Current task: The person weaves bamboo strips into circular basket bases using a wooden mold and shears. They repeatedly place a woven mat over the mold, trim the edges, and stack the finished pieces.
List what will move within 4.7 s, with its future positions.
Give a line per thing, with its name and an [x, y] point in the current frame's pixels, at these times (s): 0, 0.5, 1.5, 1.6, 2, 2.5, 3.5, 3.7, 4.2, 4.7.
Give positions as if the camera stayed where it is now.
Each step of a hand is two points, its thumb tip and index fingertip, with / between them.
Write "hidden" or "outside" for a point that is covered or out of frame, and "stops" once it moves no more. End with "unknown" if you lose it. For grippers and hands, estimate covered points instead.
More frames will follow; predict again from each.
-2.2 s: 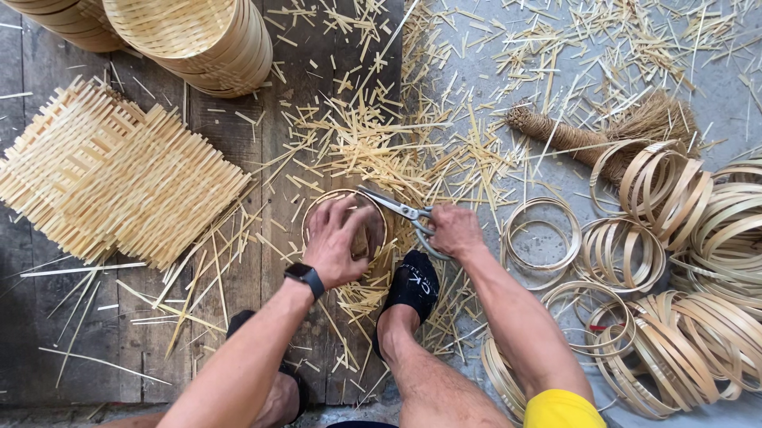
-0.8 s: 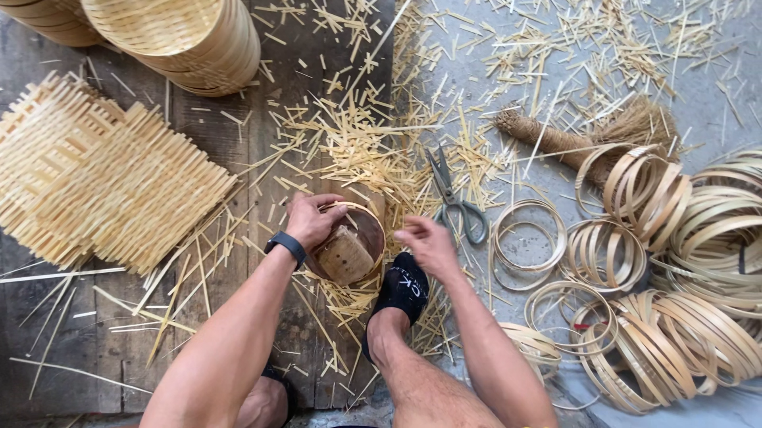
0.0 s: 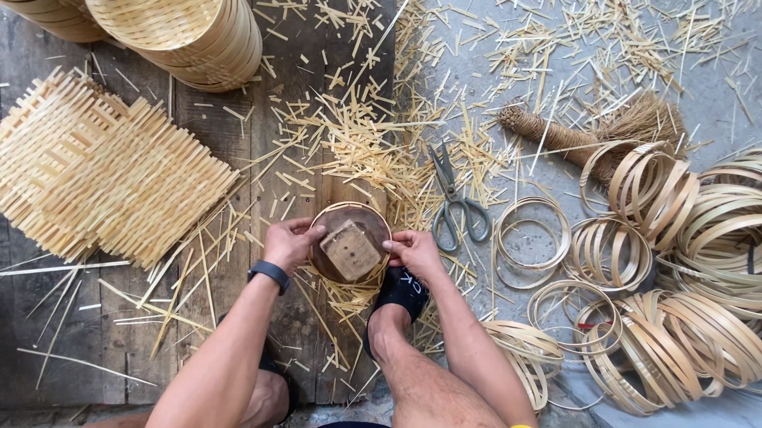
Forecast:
round wooden mold with block handle: [350, 244] [349, 235] [366, 228] [365, 228] [391, 250] [383, 262] [387, 258] [383, 260] [340, 229] [332, 234]
round woven bamboo tray: [350, 241] [349, 235] [355, 211] [354, 208] [298, 211] [321, 215] outside outside outside outside
woven bamboo mat piece: [149, 187] [149, 187] [149, 187] [149, 187] [149, 187] [149, 187] [149, 187] [149, 187] [149, 187] [128, 189]
left hand: [320, 230]/[310, 221] [314, 237]/[319, 235] [342, 210]/[345, 203] [336, 208]/[340, 201] [250, 211]/[262, 211] [300, 258]/[320, 239] [163, 44]/[189, 41] [168, 44]/[177, 14] [304, 219]/[303, 206] [194, 225]/[150, 175]
right hand: [384, 243]/[386, 241] [385, 246]/[382, 245] [346, 247]/[373, 232] [347, 250]/[372, 233] [407, 261]/[396, 237] [401, 272]/[392, 253] [408, 269]/[395, 254] [401, 271]/[392, 249] [373, 228]/[367, 227] [363, 244]/[356, 237]

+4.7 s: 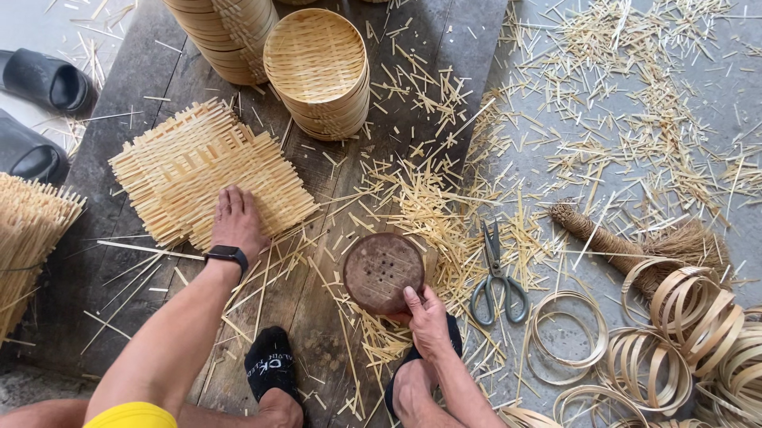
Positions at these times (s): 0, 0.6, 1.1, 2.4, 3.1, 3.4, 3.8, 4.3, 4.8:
woven bamboo mat piece: [244, 193] [321, 179] [388, 263] stops
thin bamboo hoop: [568, 329] [568, 329] [568, 329] [586, 324] [611, 317] [599, 356] [693, 374] outside outside
left hand: [266, 237]/[249, 187] [298, 213]/[296, 224] [361, 289]/[360, 261] [325, 243]/[308, 221] [419, 275]/[419, 252] [495, 319]/[501, 296] [412, 279]/[412, 261] [481, 283]/[467, 355] [425, 264]/[420, 332]
right hand: [409, 289]/[402, 283] [446, 279]/[426, 273] [423, 277]/[422, 272] [572, 360]/[575, 349] [599, 331]/[604, 314] [681, 375]/[703, 364] [718, 381]/[722, 364] [464, 376]/[471, 366] [440, 335]/[450, 330]

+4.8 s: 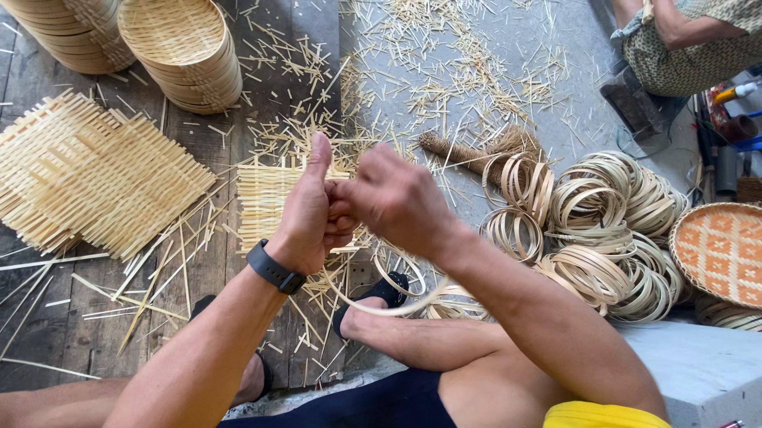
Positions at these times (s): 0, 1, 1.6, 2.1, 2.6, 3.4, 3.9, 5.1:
woven bamboo mat piece: [274, 204] [274, 204] [274, 204] [274, 204] [274, 204] [274, 204] [274, 204] [304, 200]
thin bamboo hoop: [383, 267] [311, 175] [295, 218] [295, 219] [294, 212] [296, 219] [295, 215] [294, 196]
left hand: [318, 143]/[330, 199] [244, 163]/[256, 175] [261, 167]/[258, 184] [261, 220]/[259, 207] [257, 217]/[254, 212] [261, 223]/[255, 218] [260, 221]/[254, 217] [288, 180]/[287, 185]
right hand: [347, 198]/[353, 191] [394, 183]/[371, 198] [349, 192]/[346, 210] [336, 218]/[340, 214] [334, 216]/[337, 212] [337, 218]/[339, 213] [334, 212]/[338, 208] [284, 260]/[283, 223]

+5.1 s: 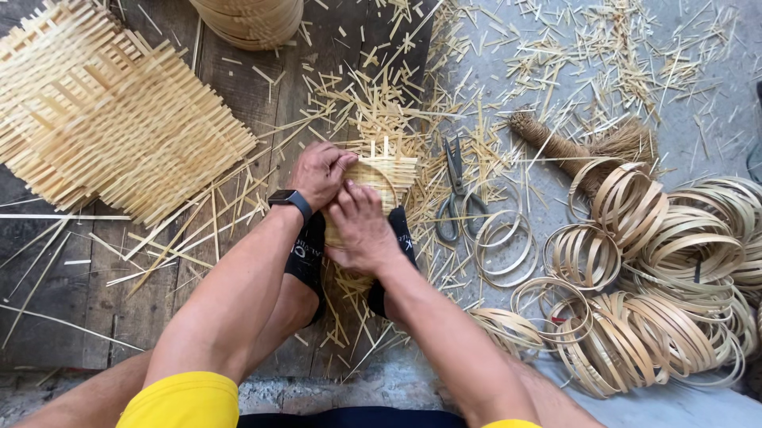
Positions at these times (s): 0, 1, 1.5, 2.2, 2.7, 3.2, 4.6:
grey metal shears: [458, 193] [458, 193] [458, 193] [467, 235] [426, 218] [422, 213] [417, 208]
round wooden mold with block handle: hidden hidden [343, 227] [362, 203] [368, 207] [366, 212] [360, 223]
woven bamboo mat piece: [369, 190] [368, 192] [349, 228] [370, 211] [369, 216] [365, 220] [351, 224]
thin pale bamboo hoop: [505, 243] [505, 243] [517, 231] [521, 201] stops
left hand: [353, 156]/[351, 159] [367, 190]/[361, 163] [334, 269]/[337, 247] [374, 236]/[382, 173] [374, 241]/[354, 177] [360, 244]/[364, 180] [370, 252]/[362, 187]
right hand: [332, 250]/[338, 205] [511, 190]/[516, 194] [465, 253]/[470, 244] [439, 262]/[454, 258] [433, 245]/[449, 234] [436, 222]/[446, 225] [432, 218]/[446, 215]

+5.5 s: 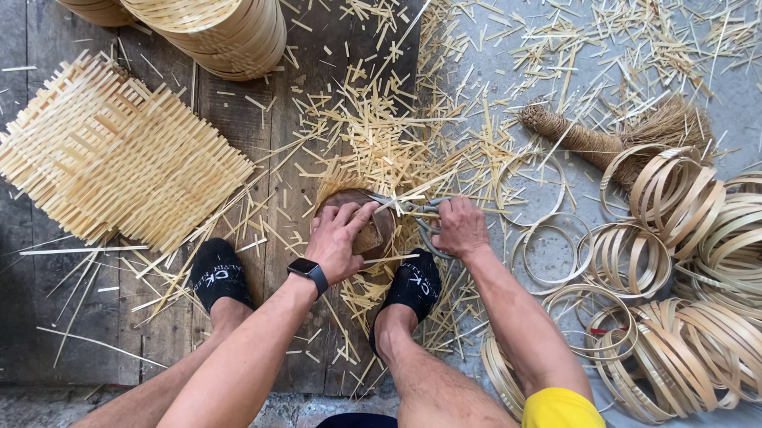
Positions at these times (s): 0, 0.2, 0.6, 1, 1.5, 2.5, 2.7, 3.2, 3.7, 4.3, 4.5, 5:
grey metal shears: [414, 209] [413, 212] [411, 207] [414, 206] [415, 208] [479, 188] stops
round wooden mold with block handle: [360, 226] [359, 225] [364, 233] [362, 225] [367, 231] [367, 234] [364, 237] [366, 244] [359, 244] [371, 255] [360, 235] [348, 221]
woven bamboo mat piece: [355, 219] [356, 218] [360, 224] [362, 223] [365, 231] [365, 234] [363, 236] [366, 242] [359, 242] [367, 241] [360, 235] [348, 221]
left hand: [354, 261]/[374, 203] [356, 261]/[374, 201] [357, 262]/[384, 212] [386, 259]/[386, 211] [378, 270]/[396, 230] [392, 264]/[370, 210] [365, 198]/[342, 183] [372, 199]/[364, 196] [325, 227]/[319, 221] [336, 244]/[331, 227] [321, 234]/[316, 222] [327, 252]/[330, 249]
right hand: [434, 223]/[446, 210] [427, 233]/[443, 214] [429, 226]/[445, 210] [433, 225]/[451, 208] [432, 218]/[451, 203] [470, 208]/[493, 194] [422, 223]/[429, 216] [397, 226]/[400, 223] [396, 245]/[402, 241] [404, 252]/[406, 244] [398, 254]/[398, 238] [380, 240]/[387, 240]

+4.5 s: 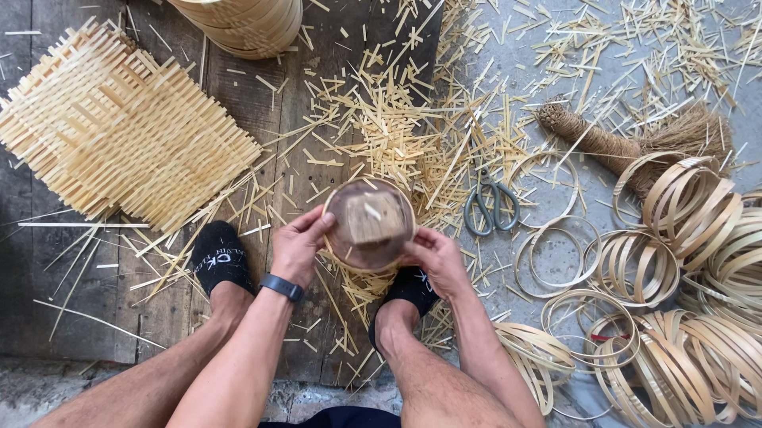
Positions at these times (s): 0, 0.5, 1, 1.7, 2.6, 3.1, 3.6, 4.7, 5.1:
round wooden mold with block handle: [368, 224] [356, 209] [384, 221] [420, 238] [402, 253] [402, 251] [371, 224] [366, 204] hidden
woven bamboo mat piece: [368, 224] [356, 209] [370, 211] [322, 196] outside outside outside stops
square woven bamboo mat: [170, 149] [170, 149] [170, 149] [170, 149] [170, 149] [170, 149] [170, 149] [135, 85] [363, 211]
left hand: [328, 220]/[325, 207] [334, 238]/[337, 236] [347, 235]/[343, 215] [277, 212]/[289, 205] [220, 32]/[242, 24] outside [337, 188]/[343, 189] [130, 133]/[140, 119] [345, 271]/[366, 246]
right hand: [406, 245]/[406, 228] [389, 229]/[395, 230] [375, 244]/[414, 209] [437, 257]/[441, 220] [418, 273]/[422, 233] [419, 271]/[424, 232] [414, 220]/[387, 196] [413, 222]/[404, 228] [416, 217]/[409, 206]

